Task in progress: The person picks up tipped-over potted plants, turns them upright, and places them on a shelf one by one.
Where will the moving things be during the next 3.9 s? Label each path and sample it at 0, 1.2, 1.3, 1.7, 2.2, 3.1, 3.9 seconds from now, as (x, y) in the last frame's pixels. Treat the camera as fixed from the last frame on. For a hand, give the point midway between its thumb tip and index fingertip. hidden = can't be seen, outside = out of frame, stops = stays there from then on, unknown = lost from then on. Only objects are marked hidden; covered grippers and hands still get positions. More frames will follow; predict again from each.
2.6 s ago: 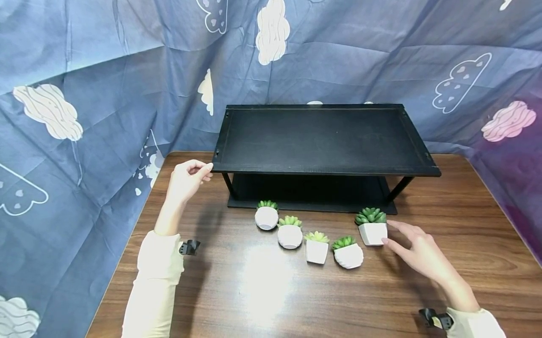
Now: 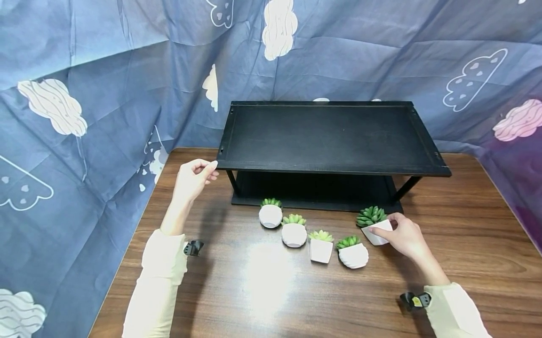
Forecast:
dark green succulent in square white pot: (375, 226) (376, 227) (376, 226) (377, 225) (382, 226) (386, 227) (387, 225)
right hand: (387, 226) (393, 227) (393, 228) (395, 228) (398, 231) (402, 232) (404, 231)

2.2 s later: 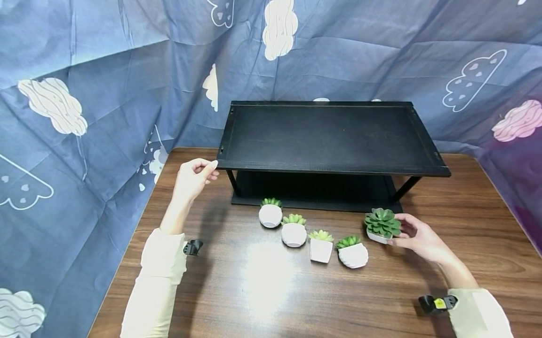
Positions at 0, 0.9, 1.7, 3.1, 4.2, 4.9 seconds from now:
dark green succulent in square white pot: (382, 226) (386, 227) (387, 224) (382, 192) (326, 151) (293, 146)
right hand: (397, 231) (402, 232) (403, 231) (402, 197) (345, 154) (311, 148)

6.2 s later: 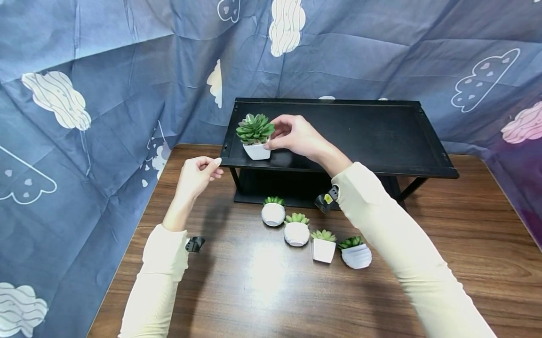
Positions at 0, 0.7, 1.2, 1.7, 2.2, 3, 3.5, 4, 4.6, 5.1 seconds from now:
right hand: (274, 137) (267, 139) (266, 138) (278, 136) (300, 141) (346, 162) (364, 171) (375, 183) (379, 206) (377, 227)

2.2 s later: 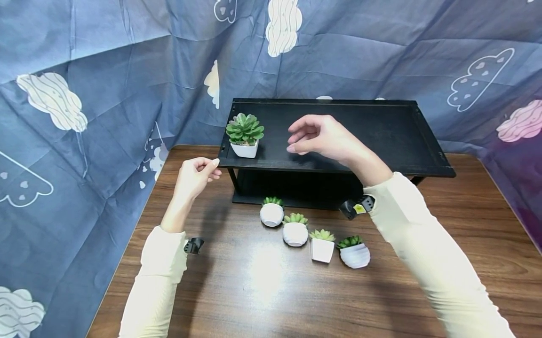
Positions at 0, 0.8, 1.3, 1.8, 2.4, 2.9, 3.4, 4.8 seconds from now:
right hand: (298, 141) (343, 162) (362, 171) (373, 182) (377, 205) (375, 227) (373, 239) (368, 247)

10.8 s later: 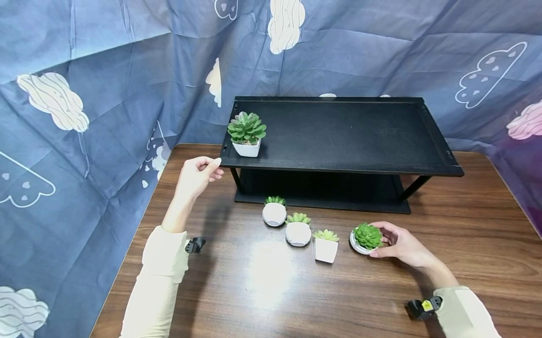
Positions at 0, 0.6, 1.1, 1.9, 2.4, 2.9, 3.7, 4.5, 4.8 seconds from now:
green succulent in round ribbed white pot: (366, 239) (365, 238) (368, 239) (373, 231) (371, 214) (363, 194) (339, 170) (317, 155) (310, 148)
right hand: (378, 240) (376, 238) (378, 240) (384, 232) (382, 216) (374, 197) (350, 174) (329, 159) (321, 152)

